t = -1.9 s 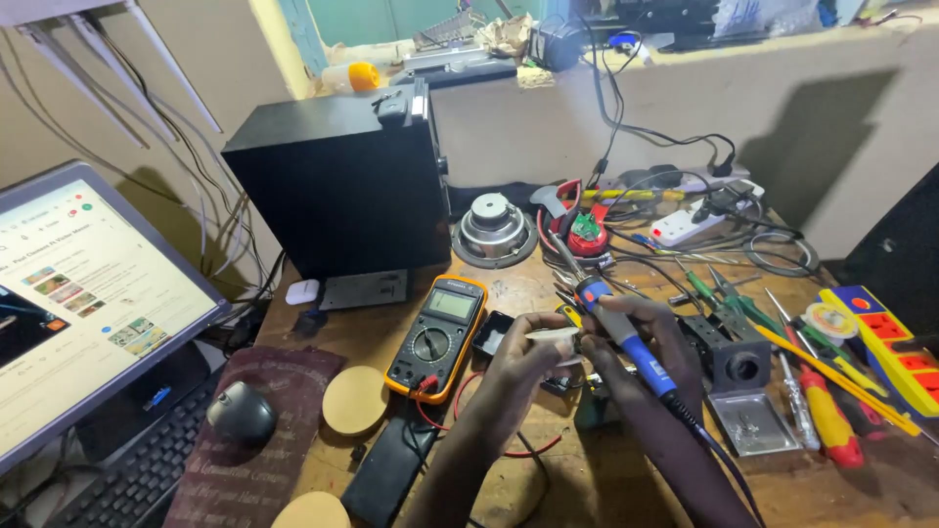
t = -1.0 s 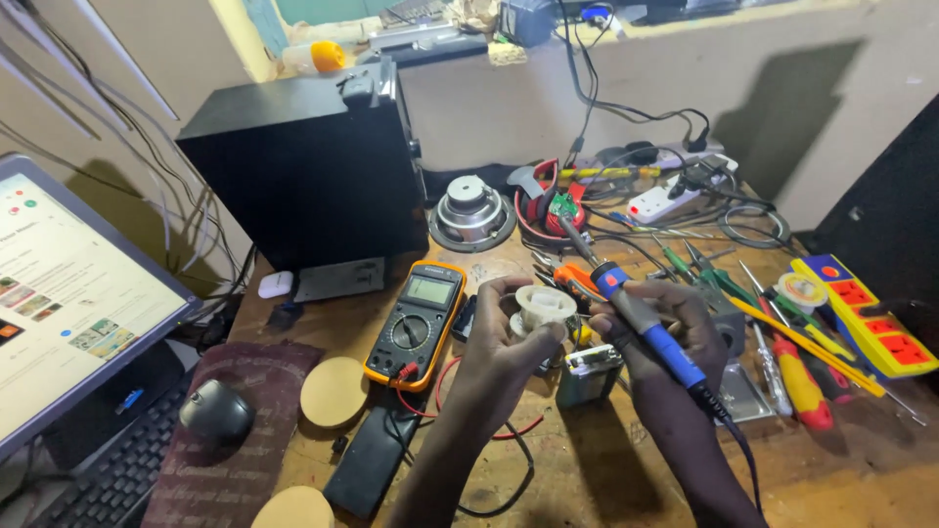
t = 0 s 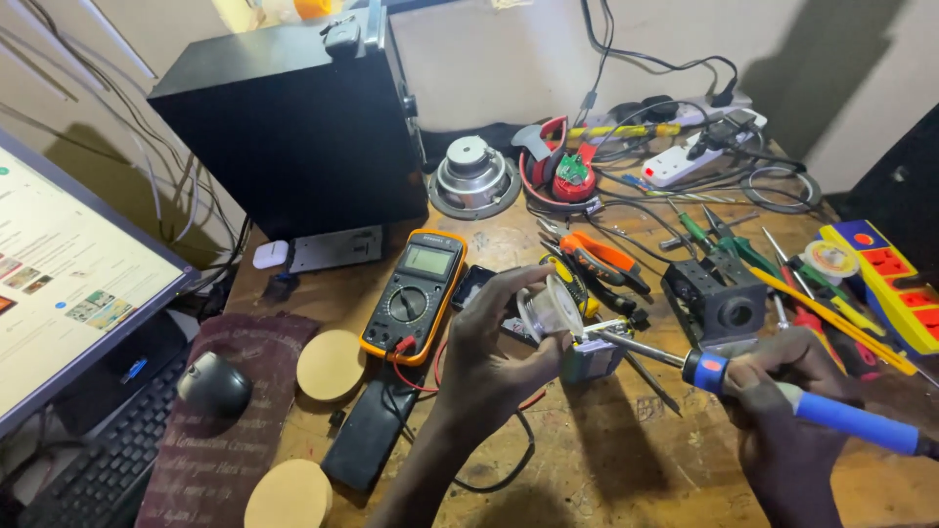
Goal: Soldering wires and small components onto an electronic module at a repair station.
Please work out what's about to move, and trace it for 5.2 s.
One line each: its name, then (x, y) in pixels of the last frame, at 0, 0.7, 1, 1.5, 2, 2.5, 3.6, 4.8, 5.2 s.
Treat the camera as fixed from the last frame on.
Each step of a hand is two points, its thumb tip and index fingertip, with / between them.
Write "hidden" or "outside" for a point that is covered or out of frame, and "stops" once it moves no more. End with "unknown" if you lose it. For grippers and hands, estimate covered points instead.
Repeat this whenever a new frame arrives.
blue soldering iron: (751, 387) (743, 385) (742, 387) (742, 389) (752, 388) (780, 378) (779, 386) stops
white solder wire spool: (550, 311) (559, 314) (559, 315) (562, 317) (561, 315) (581, 300) (602, 297) stops
left hand: (561, 338)/(549, 275) (574, 343)/(562, 275) (571, 343)/(562, 275) (575, 346)/(564, 278) (572, 343)/(565, 277) (594, 328)/(584, 273) (621, 322)/(608, 267) (623, 326)/(615, 275) (615, 324)/(614, 281)
right hand: (743, 368)/(753, 380) (731, 369)/(740, 377) (727, 369)/(738, 382) (726, 370)/(737, 383) (742, 371)/(753, 378) (777, 362)/(787, 374) (771, 366)/(777, 374) (769, 366)/(781, 375) (771, 366)/(786, 377)

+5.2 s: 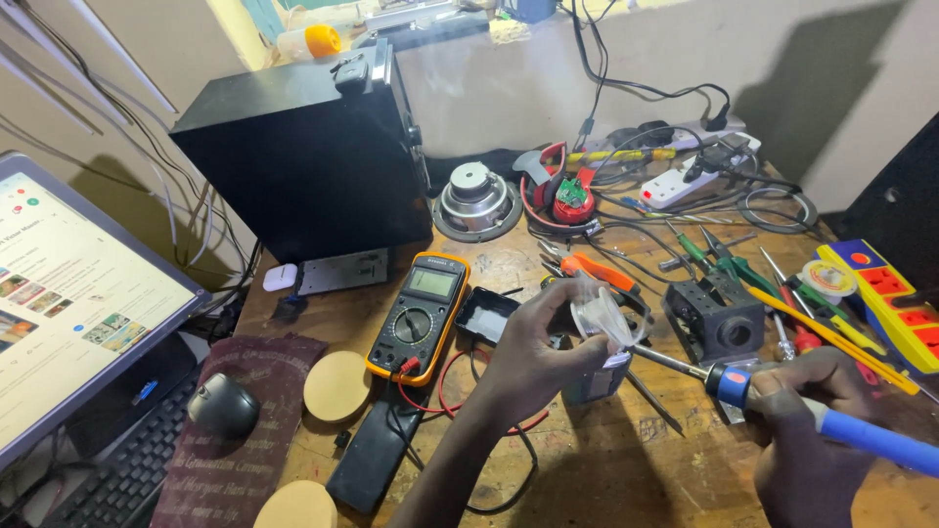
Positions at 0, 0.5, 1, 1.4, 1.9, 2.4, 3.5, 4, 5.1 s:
blue soldering iron: (775, 403) (771, 401) (779, 403) (779, 404) (784, 397) (780, 375) (790, 383) (753, 390) (746, 390)
white solder wire spool: (602, 321) (601, 323) (605, 320) (608, 322) (565, 308) (549, 311) (549, 316) (548, 333) (517, 338)
left hand: (608, 343)/(607, 301) (606, 345)/(604, 299) (621, 343)/(610, 293) (625, 345)/(614, 303) (576, 330)/(573, 288) (562, 332)/(569, 301) (558, 337)/(568, 298) (560, 360)/(562, 324) (531, 353)/(531, 329)
right hand: (764, 383)/(779, 394) (760, 381)/(770, 391) (771, 381)/(785, 393) (770, 385)/(780, 395) (774, 379)/(787, 388) (770, 357)/(780, 373) (789, 364)/(792, 377) (743, 369)/(752, 383) (734, 371)/(742, 386)

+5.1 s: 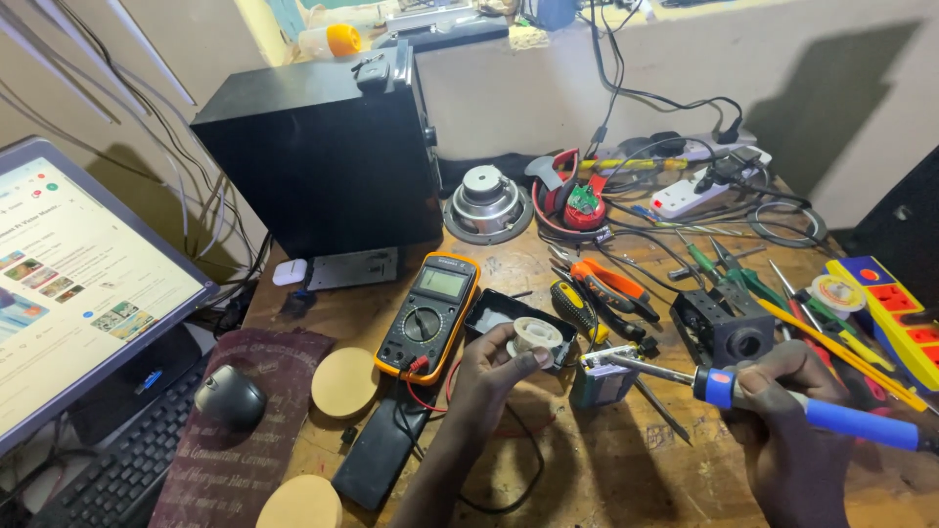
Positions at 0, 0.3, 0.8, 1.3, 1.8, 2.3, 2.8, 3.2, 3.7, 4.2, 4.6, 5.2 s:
blue soldering iron: (763, 399) (781, 396) (787, 396) (804, 367) (767, 305) (753, 299) (605, 235) (571, 265) (570, 271) (594, 255) (653, 294) (647, 340)
white solder wire spool: (534, 340) (537, 352) (539, 381) (534, 397) stops
small black component with red wires: hidden hidden hidden hidden hidden (497, 287) (482, 241) (458, 246) (436, 252) (434, 245) (439, 254) (538, 353)
black plastic casing: (516, 323) (516, 323) (516, 323) (516, 323) (516, 323) (532, 327) (537, 295) (529, 302) (526, 308) (540, 334) stops
left hand: (547, 355)/(546, 332) (548, 373)/(536, 336) (545, 411)/(536, 362) (530, 407)/(539, 375) (543, 356)/(538, 358) (520, 289)/(519, 291) (482, 230)/(484, 217) (453, 231)/(457, 223) (433, 233)/(437, 231) (447, 236)/(447, 231) (438, 254)/(457, 235) (572, 390)/(564, 346)
right hand: (751, 380)/(759, 395) (775, 377)/(782, 389) (779, 376)/(781, 388) (813, 349)/(820, 366) (752, 303)/(770, 285) (743, 297)/(759, 279) (574, 268)/(583, 210) (580, 288)/(558, 246) (575, 297)/(553, 254) (584, 275)/(581, 236) (640, 333)/(640, 274) (623, 392)/(636, 334)

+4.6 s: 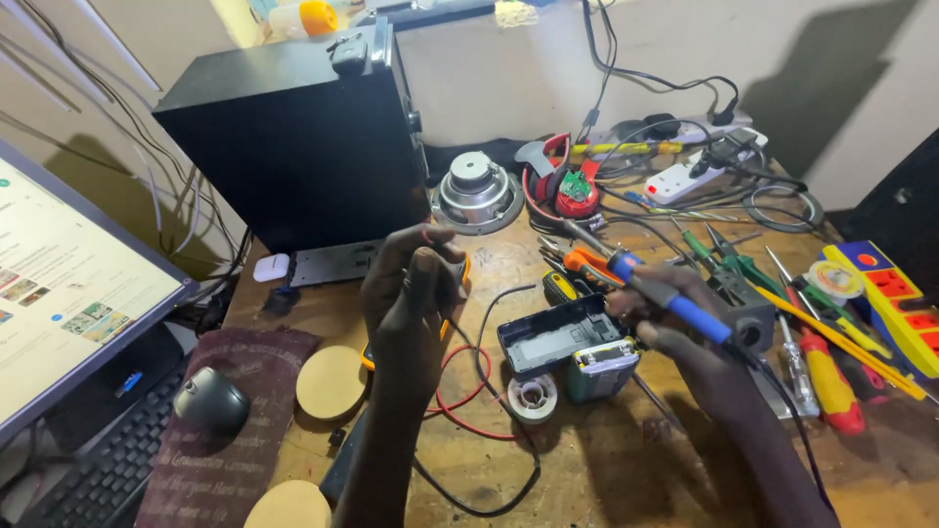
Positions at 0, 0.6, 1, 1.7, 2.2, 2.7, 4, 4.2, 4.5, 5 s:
blue soldering iron: (653, 289) (647, 338) (669, 356) (678, 369) (681, 365) (681, 358) (692, 344) (696, 339) (699, 340) (705, 330)
battery pack with green circuit board: (603, 370) (592, 361) (606, 374) (601, 370) (606, 369) (616, 377) (613, 380) (616, 380) (617, 380) (629, 385)
small black component with red wires: (424, 252) (532, 354) (531, 379) (544, 410) (537, 404) (538, 393) (572, 475) (574, 483) (570, 488) (583, 519)
left hand: (422, 252)/(443, 231) (568, 392)/(559, 345) (587, 409)/(578, 378) (588, 407)/(587, 395) (590, 406)/(589, 382) (591, 401)/(588, 373) (605, 425)/(600, 436) (615, 435)/(605, 444) (610, 435)/(612, 445) (624, 441)/(654, 453)
right hand: (640, 330)/(639, 267) (622, 392)/(635, 332) (635, 406)/(671, 363) (690, 391)/(681, 385) (644, 402)/(684, 375) (639, 404)/(683, 369) (660, 402)/(708, 353) (668, 402)/(692, 351) (670, 399)/(708, 348) (698, 394)/(736, 338)

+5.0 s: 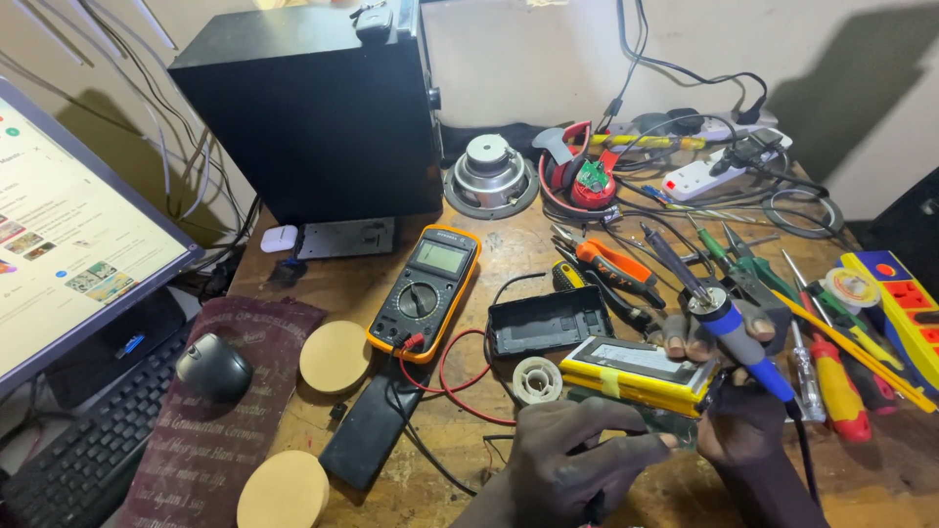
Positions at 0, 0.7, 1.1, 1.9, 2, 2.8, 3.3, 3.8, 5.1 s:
blue soldering iron: (726, 327) (723, 308) (722, 306) (709, 308) (706, 307) (663, 319) (673, 315) (671, 310) (642, 292)
battery pack with green circuit board: (640, 378) (649, 372) (665, 360) (645, 343) (643, 343) (607, 356) (607, 368) (596, 363) (597, 365)
small black component with red wires: (593, 507) (592, 515) (579, 415) (551, 332) (549, 329) (532, 322) (531, 317) (523, 320) (534, 323)
left hand: (639, 433)/(671, 446) (649, 444)/(674, 449) (656, 381)/(672, 365) (601, 321)/(602, 337) (597, 322)/(600, 329) (573, 318)/(573, 331) (568, 316)/(567, 323) (563, 313)/(562, 319) (583, 322)/(587, 306)
right hand: (713, 391)/(757, 337) (740, 359)/(747, 319) (700, 380)/(745, 305) (674, 362)/(719, 298) (672, 364)/(713, 298) (629, 386)/(666, 319) (636, 378)/(676, 311) (651, 356)/(675, 304) (598, 320)/(636, 279)

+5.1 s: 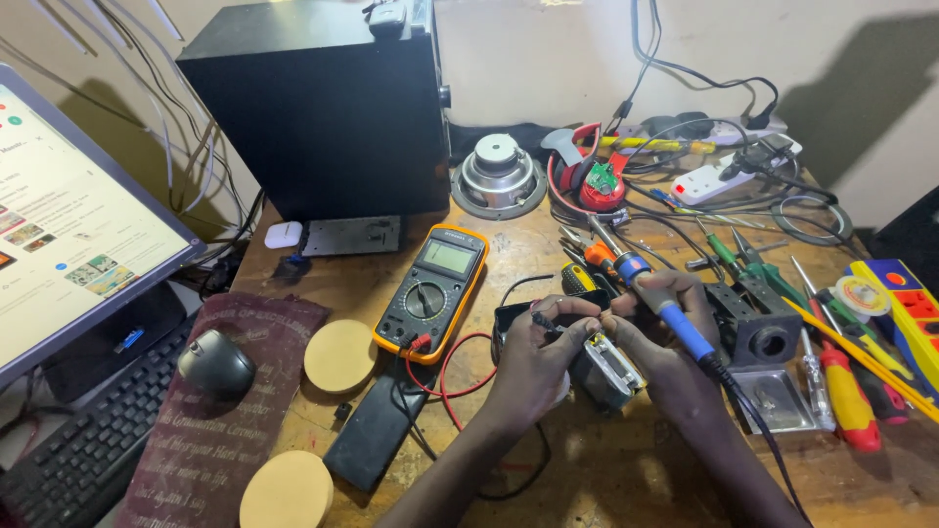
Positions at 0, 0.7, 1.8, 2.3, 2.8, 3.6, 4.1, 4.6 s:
blue soldering iron: (654, 293) (742, 340) (700, 307) (624, 282) (623, 289) (632, 290) (635, 288) (669, 314)
left hand: (595, 323)/(599, 307) (583, 315)/(584, 314) (585, 316)/(584, 318) (587, 316)/(584, 309) (583, 318)/(581, 313) (583, 318)/(587, 314) (581, 317)/(585, 314) (580, 355)/(591, 311)
right hand: (610, 321)/(649, 281) (746, 342)/(743, 355) (686, 319)/(702, 303) (596, 321)/(620, 271) (593, 319)/(615, 279) (604, 313)/(630, 277) (608, 310)/(635, 276) (631, 404)/(671, 312)

